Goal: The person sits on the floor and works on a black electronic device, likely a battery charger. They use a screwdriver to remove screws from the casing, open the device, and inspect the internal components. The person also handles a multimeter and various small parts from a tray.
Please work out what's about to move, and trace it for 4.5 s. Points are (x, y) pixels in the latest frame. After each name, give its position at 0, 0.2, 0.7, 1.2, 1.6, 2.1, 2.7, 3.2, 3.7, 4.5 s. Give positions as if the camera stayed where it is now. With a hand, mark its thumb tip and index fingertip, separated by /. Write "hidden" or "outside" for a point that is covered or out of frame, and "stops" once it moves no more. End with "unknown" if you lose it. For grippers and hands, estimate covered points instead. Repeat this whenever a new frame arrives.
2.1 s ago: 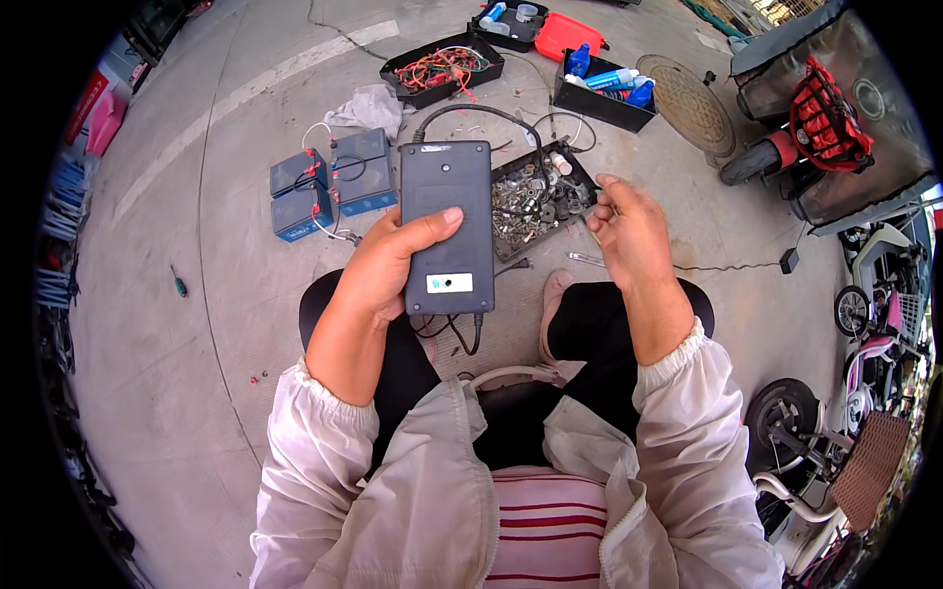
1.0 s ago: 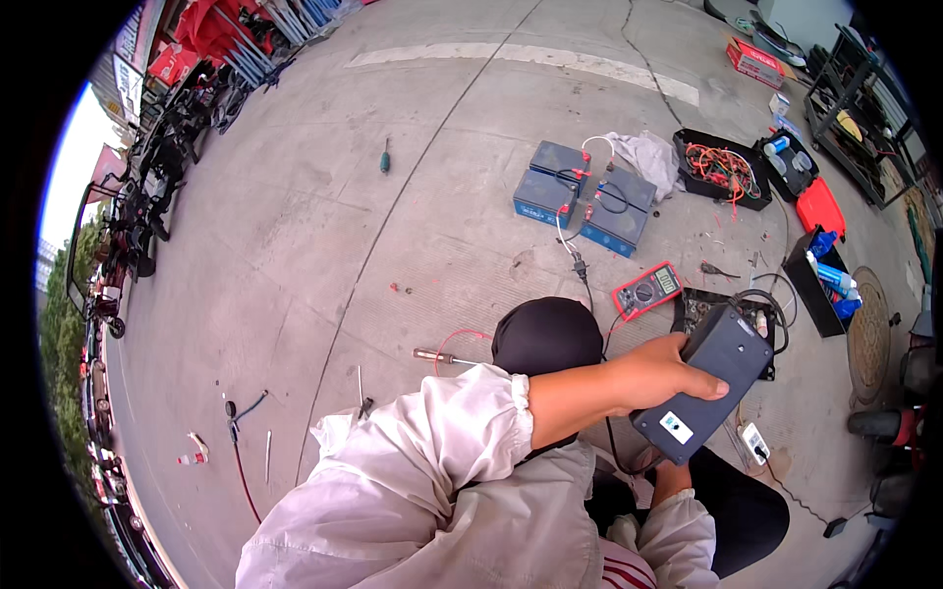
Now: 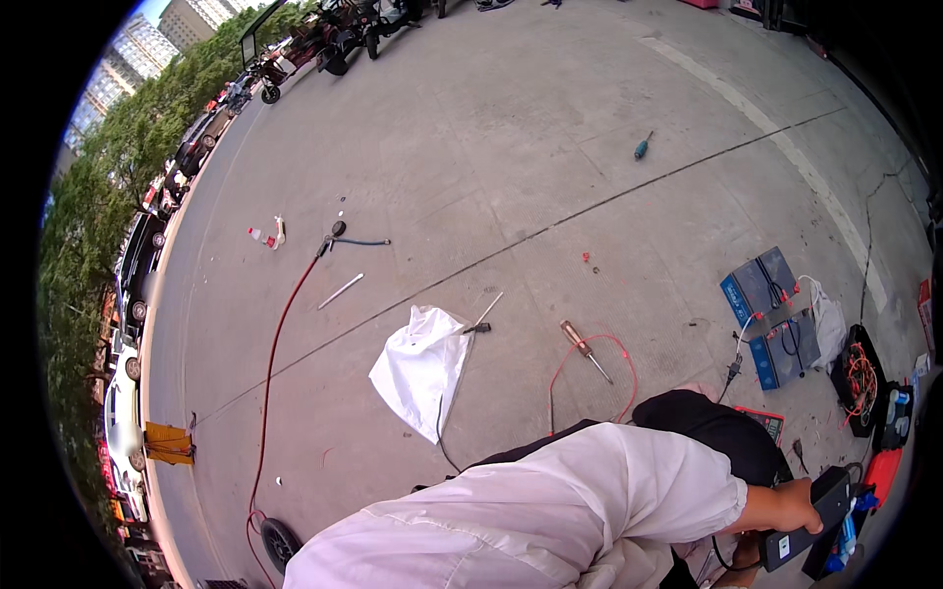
black battery charger: (809, 517) (816, 477) (779, 426) (640, 326) (643, 289) (640, 287) (666, 338) (725, 469) (744, 505) (759, 505)
brown-handled screwdriver: (585, 350) (585, 350) (585, 350) (585, 350) (585, 350) (571, 349) (656, 413) (782, 510) outside outside
left hand: (811, 533)/(807, 507) (820, 489)/(817, 468) (794, 437)/(787, 401) (648, 330)/(652, 318) (649, 321)/(644, 318) (655, 322)/(646, 323) (677, 333)/(666, 335) (737, 483)/(729, 447) (750, 516)/(747, 485) (757, 520)/(763, 485)
right hand: (772, 503)/(778, 496) (776, 453)/(784, 441) (712, 383)/(720, 362) (632, 335)/(636, 318) (602, 342)/(602, 327) (576, 366)/(573, 358) (675, 355)/(677, 343) (773, 505)/(807, 500) unknown

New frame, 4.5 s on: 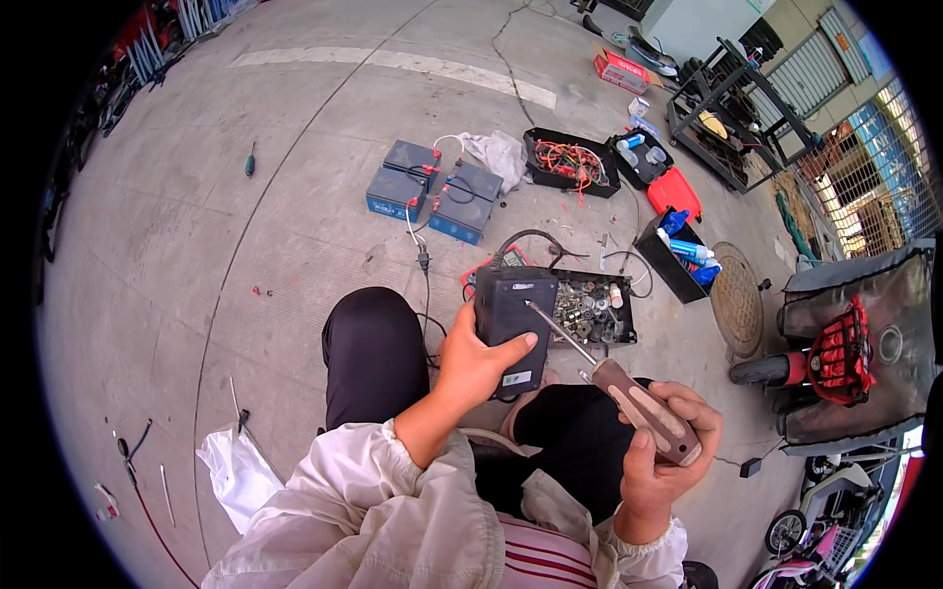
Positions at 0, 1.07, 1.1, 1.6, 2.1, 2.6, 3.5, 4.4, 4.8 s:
black battery charger: (514, 327) (511, 321) (511, 321) (506, 321) (500, 318) (491, 318) (477, 314) (484, 324) (484, 323)
brown-handled screwdriver: (619, 387) (629, 386) (629, 385) (626, 375) (620, 374) (607, 396) (626, 412) (603, 430) (604, 429)
left hand: (526, 337)/(500, 311) (528, 343)/(489, 314) (528, 342)/(488, 314) (517, 345)/(482, 319) (519, 344)/(475, 320) (501, 346)/(465, 314) (489, 346)/(450, 291) (492, 358)/(463, 296) (491, 356)/(462, 294)
right hand: (633, 433)/(678, 402) (650, 432)/(685, 404) (652, 430)/(685, 402) (669, 411)/(692, 389) (667, 404)/(685, 386) (619, 432)/(638, 404) (608, 420)/(596, 427) (575, 446)/(585, 438) (587, 446)/(569, 458)

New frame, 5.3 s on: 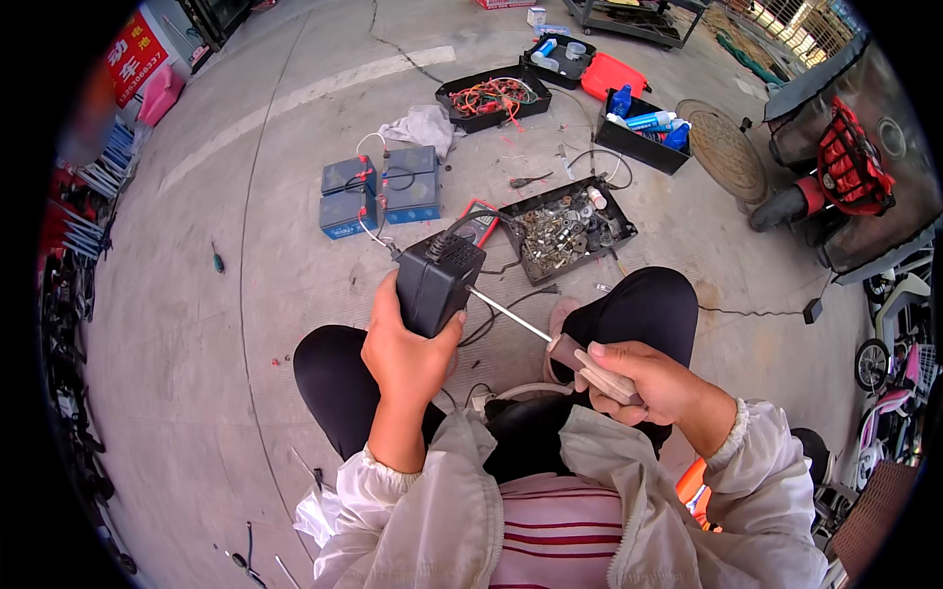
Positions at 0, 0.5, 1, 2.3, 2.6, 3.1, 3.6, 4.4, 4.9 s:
black battery charger: (438, 287) (432, 294) (427, 304) (425, 299) (424, 296) (422, 295) (423, 294) (386, 227) (344, 284)
brown-handled screwdriver: (563, 349) (557, 334) (548, 311) (552, 301) (552, 302) (549, 317) (548, 320) (566, 253) (542, 317)
left hand: (458, 316)/(402, 270) (452, 318)/(400, 283) (455, 313)/(411, 284) (450, 313)/(403, 288) (449, 312)/(398, 288) (451, 314)/(395, 284) (450, 313)/(399, 285) (417, 244)/(353, 214) (305, 259)/(317, 269)
right hand: (594, 344)/(584, 390) (600, 358)/(593, 344) (592, 336)/(612, 286) (602, 324)/(617, 292) (598, 332)/(614, 291) (583, 354)/(592, 315) (577, 350)/(594, 337) (616, 273)/(615, 233) (558, 316)/(558, 305)

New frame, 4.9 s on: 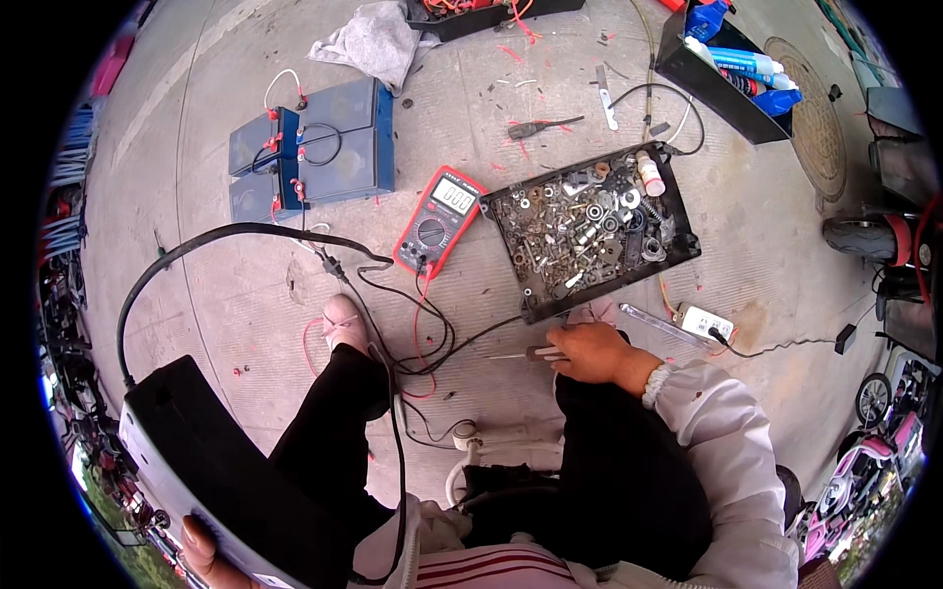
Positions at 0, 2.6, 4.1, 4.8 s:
black battery charger: (228, 486) hidden hidden (284, 498)
brown-handled screwdriver: (536, 353) (534, 329) stops
small metal screw: hidden hidden (540, 232) outside
right hand: (557, 365)/(561, 346) (550, 265)/(546, 259) (551, 239)/(548, 230) outside

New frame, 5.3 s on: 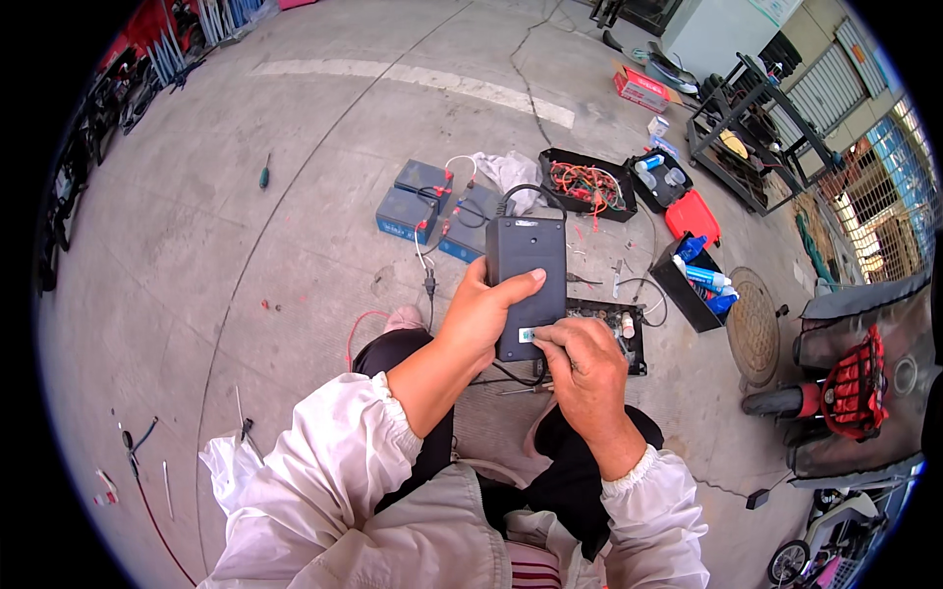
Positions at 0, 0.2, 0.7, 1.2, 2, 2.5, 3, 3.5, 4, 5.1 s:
black battery charger: (528, 287) (528, 286) (524, 286) (499, 275) (477, 270) (476, 259) (480, 258) (479, 256) (482, 256) (486, 246)
brown-handled screwdriver: (528, 392) (528, 392) (528, 392) (528, 392) (535, 406) (570, 341) (601, 384) (587, 385) (584, 385) (588, 376)
small metal screw: (532, 336) (527, 332) (515, 322) (504, 314) (483, 314) (492, 300) hidden hidden hidden hidden
left hand: (536, 272)/(521, 259) (535, 270)/(521, 260) (532, 268)/(520, 260) (493, 245)/(512, 257) (475, 244)/(482, 258) (480, 236)/(467, 235) (494, 244)/(467, 227) (496, 246)/(468, 224) (499, 248)/(465, 223) (506, 261)/(454, 221)
right hand: (545, 344)/(545, 333) (543, 342)/(543, 328) (541, 342)/(542, 324) (571, 339)/(573, 334) (535, 402)/(539, 398) (577, 353)/(583, 339) (622, 431)/(639, 398) (609, 432)/(624, 403) (605, 434)/(613, 403) (633, 423)/(657, 392)

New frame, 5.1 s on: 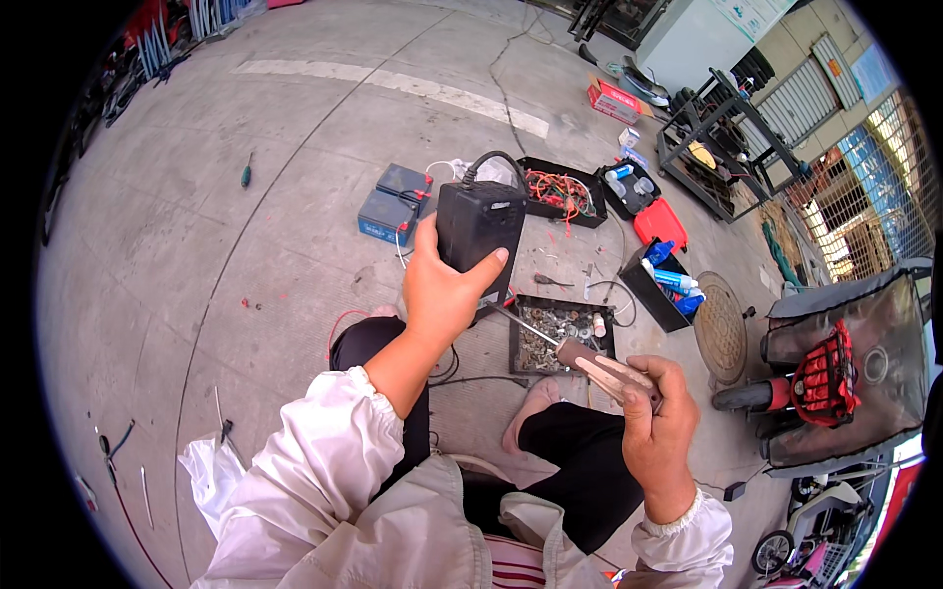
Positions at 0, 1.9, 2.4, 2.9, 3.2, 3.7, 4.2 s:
brown-handled screwdriver: (576, 355) (568, 358) (540, 383) (518, 393) stops
left hand: (500, 252)/(450, 217) (497, 251)/(449, 215) (506, 265)/(460, 214) (504, 275)/(464, 217) (506, 276)/(471, 219) (511, 279)/(480, 223) (508, 282)/(477, 224)
right hand: (620, 393)/(640, 365) (608, 395)/(630, 367) (591, 405)/(560, 433) (569, 412)/(532, 422) (555, 414)/(529, 435) (544, 420)/(522, 429) (529, 422)/(537, 412)

